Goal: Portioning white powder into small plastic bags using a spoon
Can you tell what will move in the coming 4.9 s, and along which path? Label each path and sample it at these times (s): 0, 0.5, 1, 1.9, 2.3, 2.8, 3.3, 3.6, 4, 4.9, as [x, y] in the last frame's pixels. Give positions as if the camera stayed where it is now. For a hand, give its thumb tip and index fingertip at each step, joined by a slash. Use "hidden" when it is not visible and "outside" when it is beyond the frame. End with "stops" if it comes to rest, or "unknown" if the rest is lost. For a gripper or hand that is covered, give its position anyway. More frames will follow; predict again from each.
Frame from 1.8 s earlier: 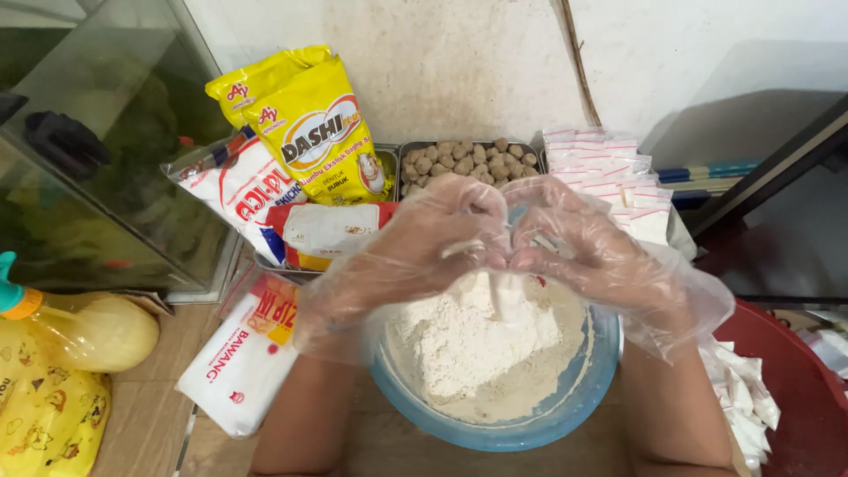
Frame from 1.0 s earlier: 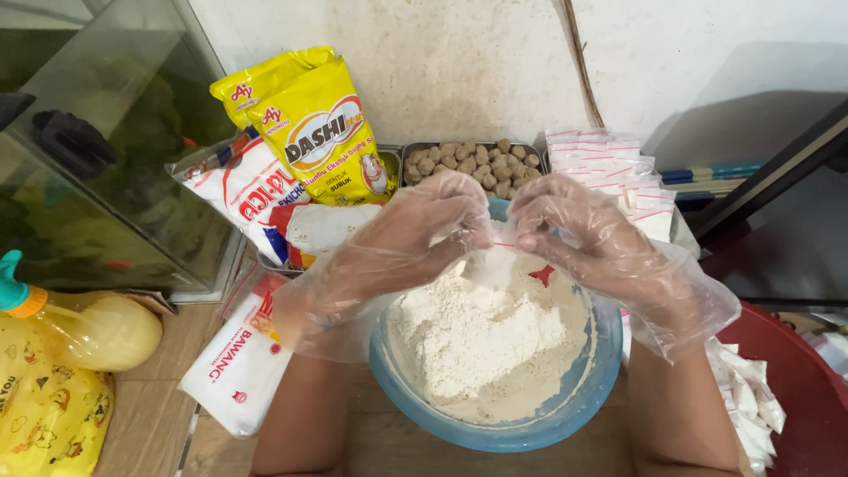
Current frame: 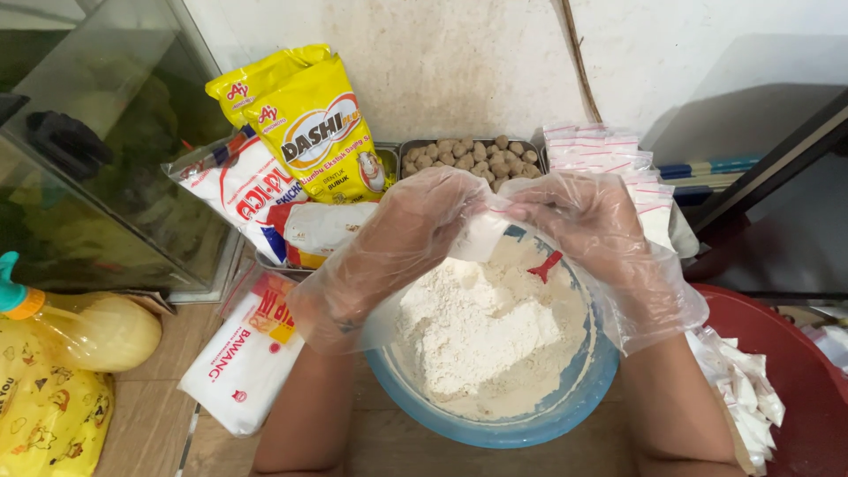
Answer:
small zip bag of white powder: [480, 235] [485, 229] [489, 237] [497, 237] [489, 229] [495, 235] [489, 229] [484, 220] [493, 220] [480, 210]
left hand: [477, 203]/[478, 211] [487, 198]/[484, 200] [479, 205]/[476, 217] [490, 204]/[479, 222] [483, 201]/[480, 207] [486, 197]/[480, 213] [483, 194]/[484, 201] [468, 185]/[467, 197] [495, 190]/[492, 201] [464, 167]/[468, 197]
right hand: [508, 214]/[504, 202] [513, 208]/[512, 202] [517, 214]/[509, 207] [523, 207]/[520, 211] [518, 204]/[515, 207] [516, 200]/[507, 209] [514, 193]/[530, 213] [520, 194]/[525, 212] [512, 203]/[505, 211] [508, 205]/[509, 221]

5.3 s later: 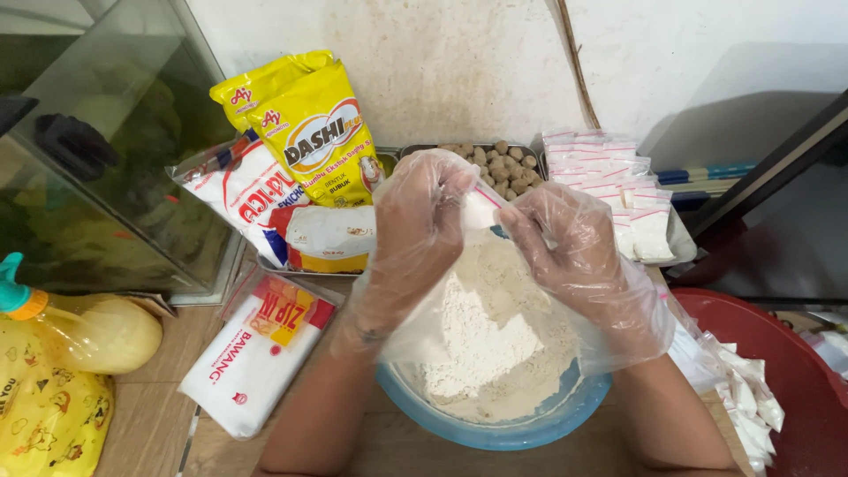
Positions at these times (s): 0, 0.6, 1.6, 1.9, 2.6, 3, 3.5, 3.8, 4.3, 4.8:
small zip bag of white powder: [480, 209] [495, 225] [484, 213] [505, 228] [511, 227] [515, 226] [500, 224] [506, 237] [503, 235] [607, 234]
left hand: [463, 162]/[464, 184] [502, 196]/[501, 198] [474, 163]/[469, 176] [506, 198]/[506, 204] [515, 212]/[494, 216] [506, 184]/[503, 211] [482, 189]/[480, 199] [501, 202]/[489, 219] [487, 199]/[481, 214] [451, 176]/[441, 190]
right hand: [515, 206]/[518, 230] [503, 206]/[510, 228] [505, 205]/[512, 218] [522, 197]/[523, 203] [498, 264]/[507, 253] [501, 251]/[527, 265] [507, 222]/[526, 250] [503, 223]/[511, 211] [508, 221]/[525, 226] [655, 215]/[677, 215]

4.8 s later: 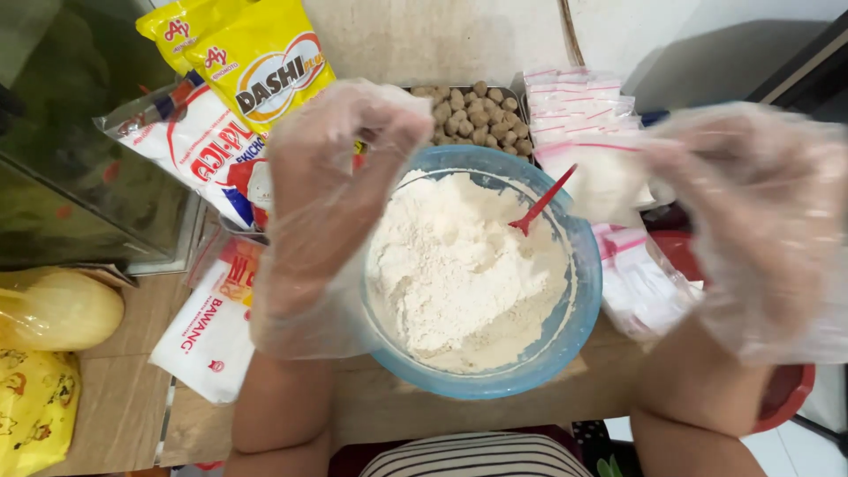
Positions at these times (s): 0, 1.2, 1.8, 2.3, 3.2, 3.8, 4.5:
stack of empty zip bags: [643, 281] [626, 260] [627, 257] [642, 257] [633, 260] [632, 260] [645, 262]
left hand: [428, 110]/[416, 129] [434, 134]/[422, 153] [436, 141]/[421, 157] [444, 150]/[430, 171] [495, 205]/[482, 204] [491, 216]/[476, 216] [559, 242]/[569, 168]
right hand: [652, 152]/[676, 151] [631, 255]/[629, 260] [620, 246]/[611, 250] [681, 222]/[686, 231] [679, 248]/[646, 234] [682, 269]/[619, 229] [724, 223]/[722, 163]

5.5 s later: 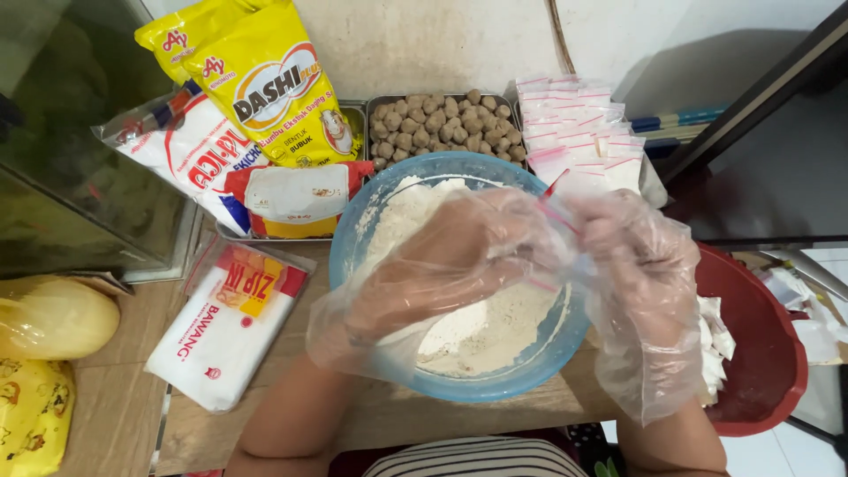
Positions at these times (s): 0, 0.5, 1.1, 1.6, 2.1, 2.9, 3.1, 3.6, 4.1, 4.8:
small clear zip bag: [550, 252] [506, 163] [457, 140] [481, 206] [497, 162] [496, 168] [495, 173] [494, 168] [476, 136] [514, 158]
stack of empty zip bags: [630, 258] [628, 254] [656, 258] stops
left hand: [551, 261]/[561, 270] [503, 198]/[517, 197] [452, 165]/[457, 177] [468, 237]/[469, 253] [476, 175]/[480, 179] [489, 182]/[501, 183] [485, 184]/[477, 186] [487, 171]/[475, 186] [455, 132]/[455, 144] [489, 168]/[488, 189]
right hand: [593, 223]/[579, 215] [664, 212]/[728, 158] [671, 206]/[700, 170] [490, 234]/[471, 190] [512, 174]/[523, 176] [501, 175]/[503, 172] [501, 172]/[503, 169] [520, 164]/[516, 175] [488, 188]/[476, 142] [502, 198]/[482, 171]

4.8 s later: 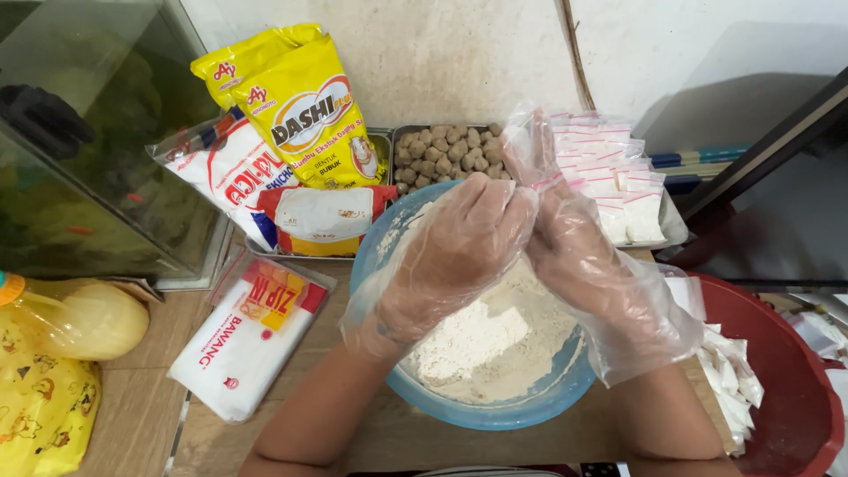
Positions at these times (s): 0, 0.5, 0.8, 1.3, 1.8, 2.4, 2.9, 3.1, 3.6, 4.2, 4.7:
small clear zip bag: [533, 192] [537, 199] [529, 215] [503, 219] [496, 221] [502, 220] [484, 204] [468, 193] [446, 179] [446, 183] [452, 193]
red plastic spoon: [529, 255] [529, 255] [529, 255] [529, 255] [529, 255] [529, 255] [529, 255] [547, 239] [499, 219] [485, 257] [511, 215]
left hand: [509, 202]/[507, 221] [521, 198]/[513, 228] [531, 196]/[566, 174] [512, 187]/[516, 180] [525, 209]/[507, 195] [521, 205]/[507, 207] [516, 195]/[506, 201] [499, 181]/[485, 187] [454, 164]/[439, 185] [453, 173]/[438, 183] [451, 185]/[450, 196]
right hand: [520, 229]/[501, 203] [532, 225]/[532, 210] [518, 244]/[509, 261] [494, 244]/[490, 219] [509, 223]/[491, 229] [540, 252]/[495, 235] [578, 225]/[579, 201] [557, 229]/[559, 238] [504, 208]/[506, 216] [498, 246]/[501, 259] [565, 184]/[568, 206]

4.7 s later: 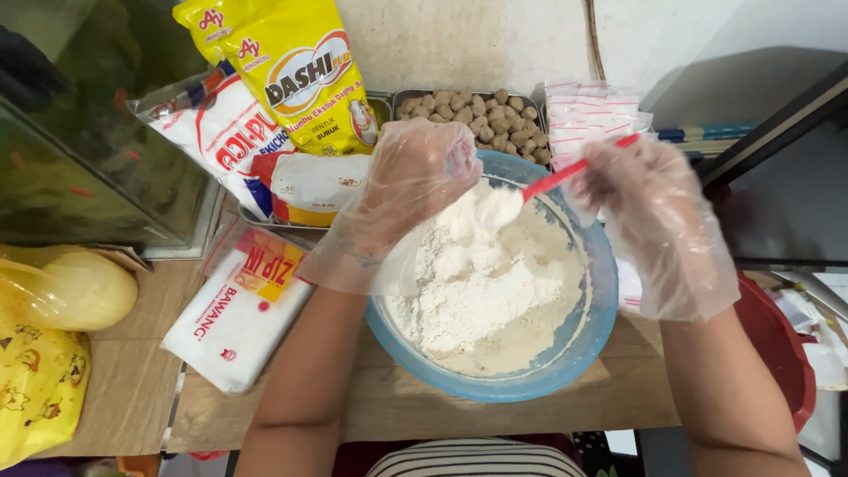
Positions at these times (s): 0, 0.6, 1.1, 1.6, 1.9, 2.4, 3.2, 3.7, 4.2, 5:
small clear zip bag: [461, 159] [474, 160] [460, 150] [449, 136] [450, 137] [462, 154] [449, 141] [441, 132] [444, 134] [469, 162]
red plastic spoon: [559, 176] [536, 131] [575, 148] [479, 239] [498, 233] [573, 133] [587, 145] [464, 235] [520, 210] [533, 140]
left hand: [460, 150]/[459, 163] [500, 168]/[478, 155] [501, 159]/[485, 152] [491, 141]/[465, 145] [488, 144]/[458, 150] [497, 163]/[474, 170] [484, 148]/[473, 150] [479, 142]/[460, 144] [476, 147]/[458, 148] [497, 175]/[471, 169]
right hand: [582, 152]/[585, 175] [564, 107]/[555, 134] [643, 127]/[613, 136] [491, 231]/[482, 235] [520, 211]/[510, 222] [618, 104]/[613, 121] [644, 112]/[627, 125] [479, 225]/[470, 229] [547, 182]/[534, 190] [570, 111]/[556, 125]

